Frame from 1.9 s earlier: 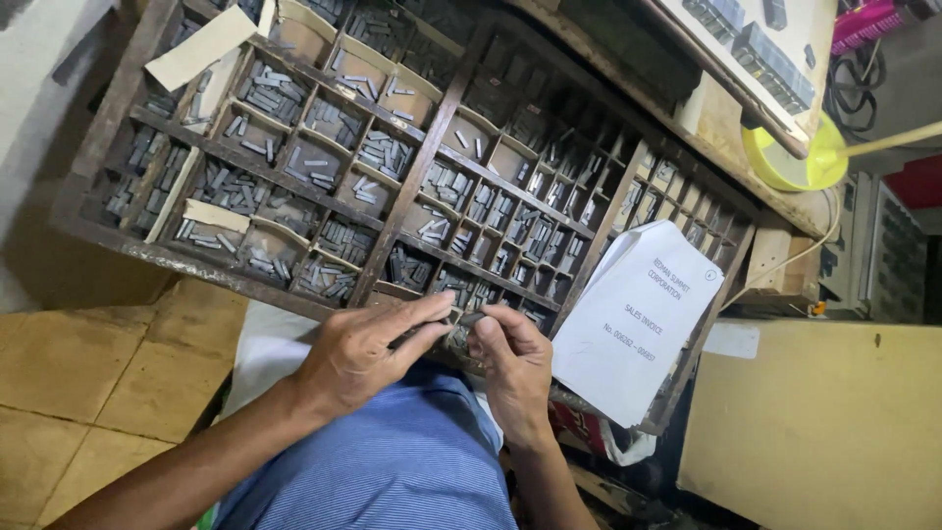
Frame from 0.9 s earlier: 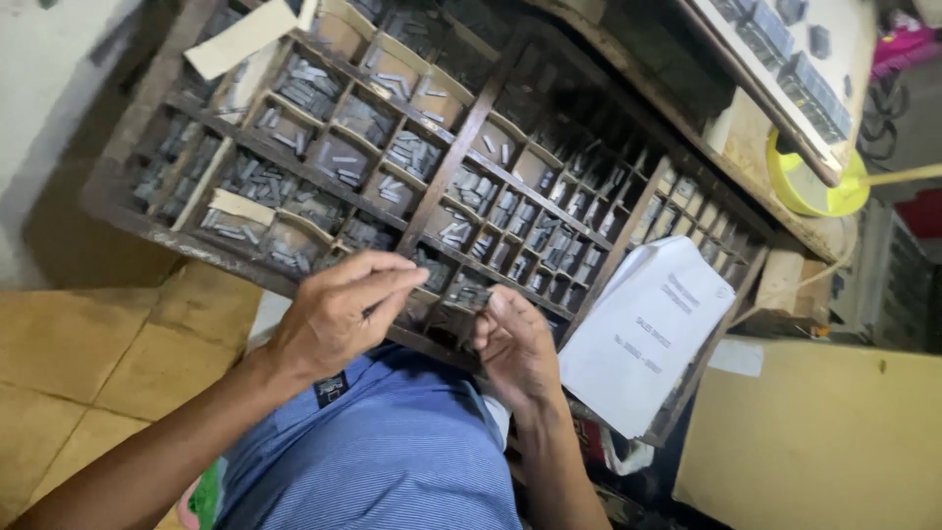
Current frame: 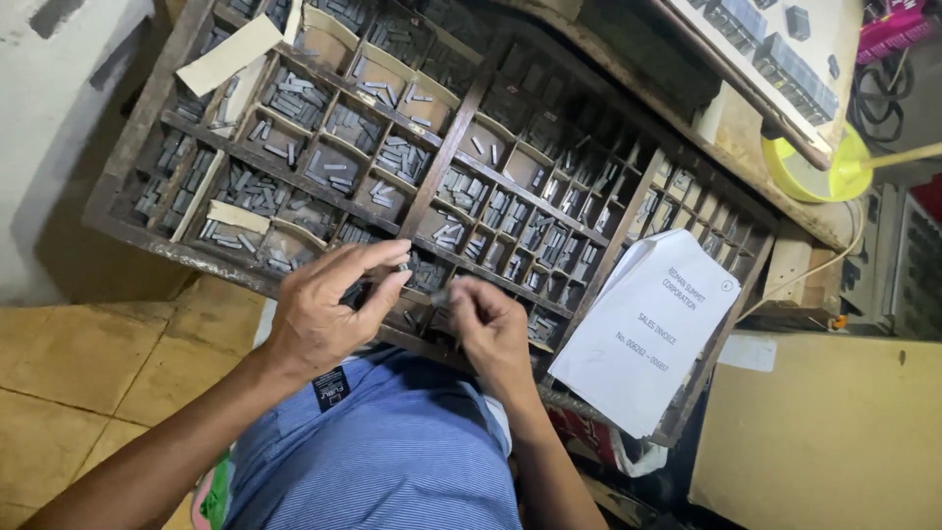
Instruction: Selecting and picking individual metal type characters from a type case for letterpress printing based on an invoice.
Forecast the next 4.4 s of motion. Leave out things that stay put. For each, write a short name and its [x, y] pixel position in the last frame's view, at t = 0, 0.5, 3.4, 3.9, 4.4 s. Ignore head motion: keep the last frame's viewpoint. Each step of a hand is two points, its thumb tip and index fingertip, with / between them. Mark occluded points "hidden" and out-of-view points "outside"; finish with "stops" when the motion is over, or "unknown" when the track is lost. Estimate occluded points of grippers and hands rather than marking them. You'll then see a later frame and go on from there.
small bunch of metal type: [402, 266] [453, 319] [835, 7] [823, 4] hidden
left hand: [404, 275]/[411, 247] [446, 322]/[463, 294] unknown
right hand: [449, 294]/[447, 282] [463, 324]/[457, 314] [818, 8]/[814, 13] outside [809, 30]/outside

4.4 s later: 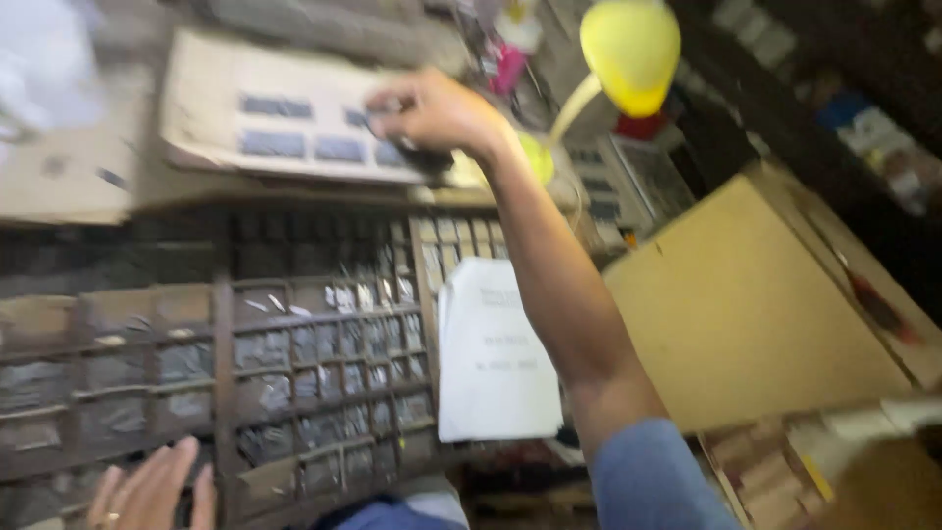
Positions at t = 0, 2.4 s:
left hand: [203, 467]/[191, 438] [241, 464]/[234, 425]
right hand: [382, 125]/[366, 109] [357, 118]/[392, 124]

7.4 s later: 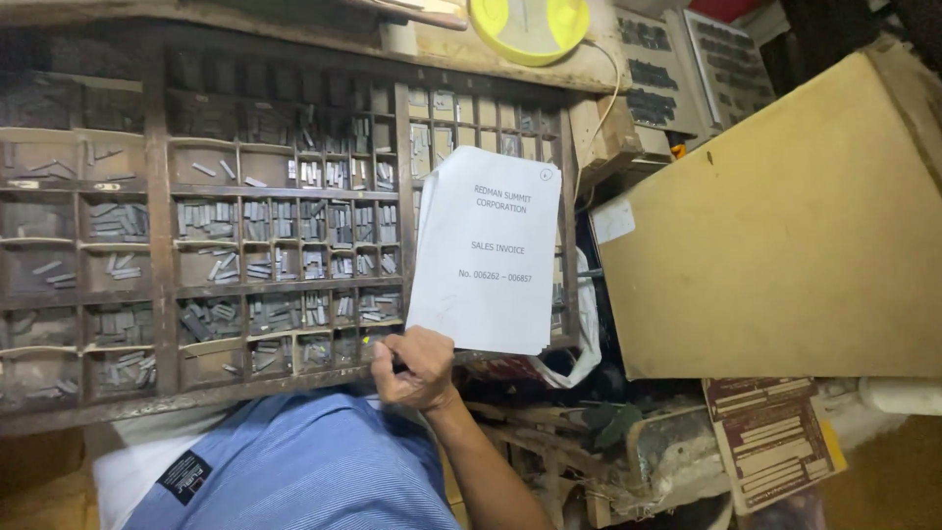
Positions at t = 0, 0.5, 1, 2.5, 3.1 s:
right hand: [375, 344]/[382, 352] [376, 349]/[382, 354] [374, 352]/[376, 363] [357, 347]/[378, 376] [324, 261]/[318, 242]

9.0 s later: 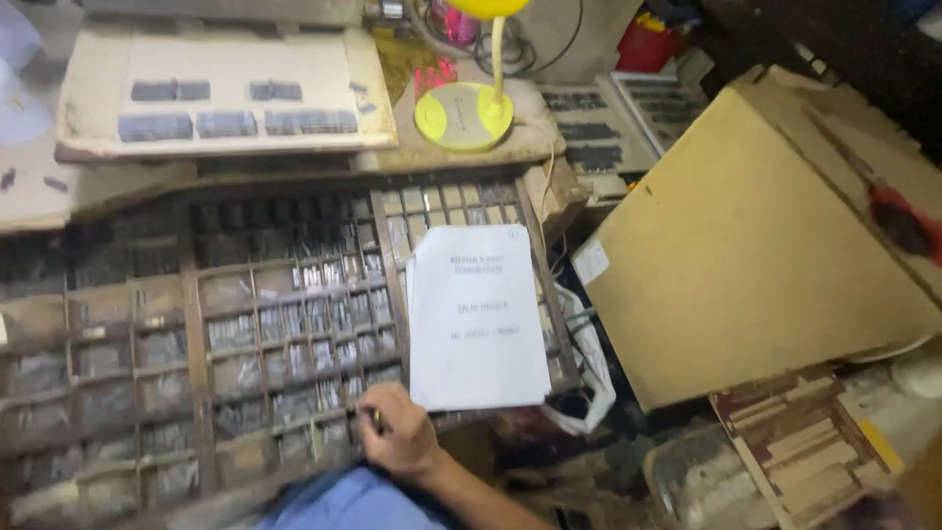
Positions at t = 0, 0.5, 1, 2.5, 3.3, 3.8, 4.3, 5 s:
single metal type piece: [375, 418] [382, 415] [374, 389] [332, 448] [336, 447] [321, 338] hidden hidden
right hand: [365, 410]/[359, 404] [367, 406]/[361, 395] [391, 399]/[385, 385] [351, 445]/[331, 451] [342, 452]/[337, 441] [323, 340]/[319, 335] [307, 309]/[296, 302] [330, 313]/[311, 315]

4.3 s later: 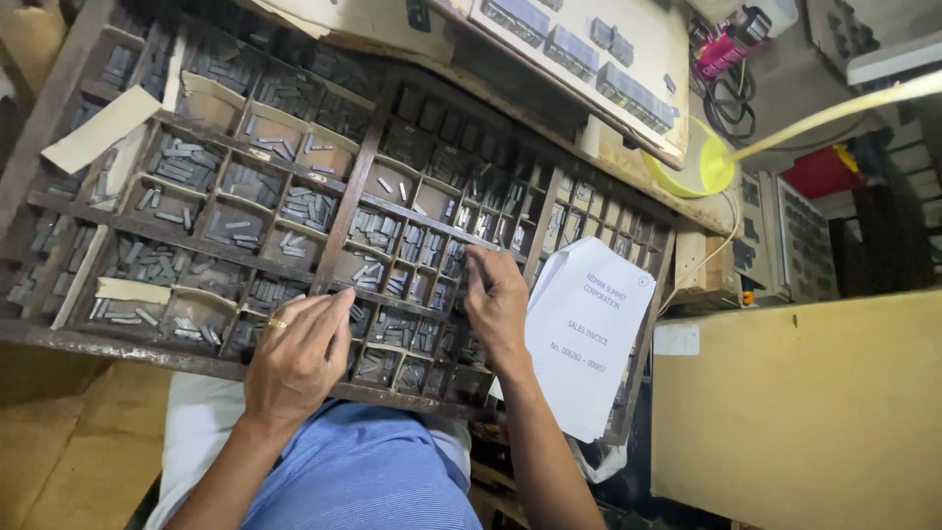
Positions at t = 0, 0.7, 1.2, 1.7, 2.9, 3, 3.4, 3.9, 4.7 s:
right hand: [473, 261]/[466, 248] [478, 271]/[461, 263] [466, 274]/[451, 256] [468, 266]/[457, 244] [449, 258]/[458, 246] [449, 257]/[457, 244] [450, 261]/[452, 249] [451, 259]/[453, 248] [474, 246]/[466, 239]

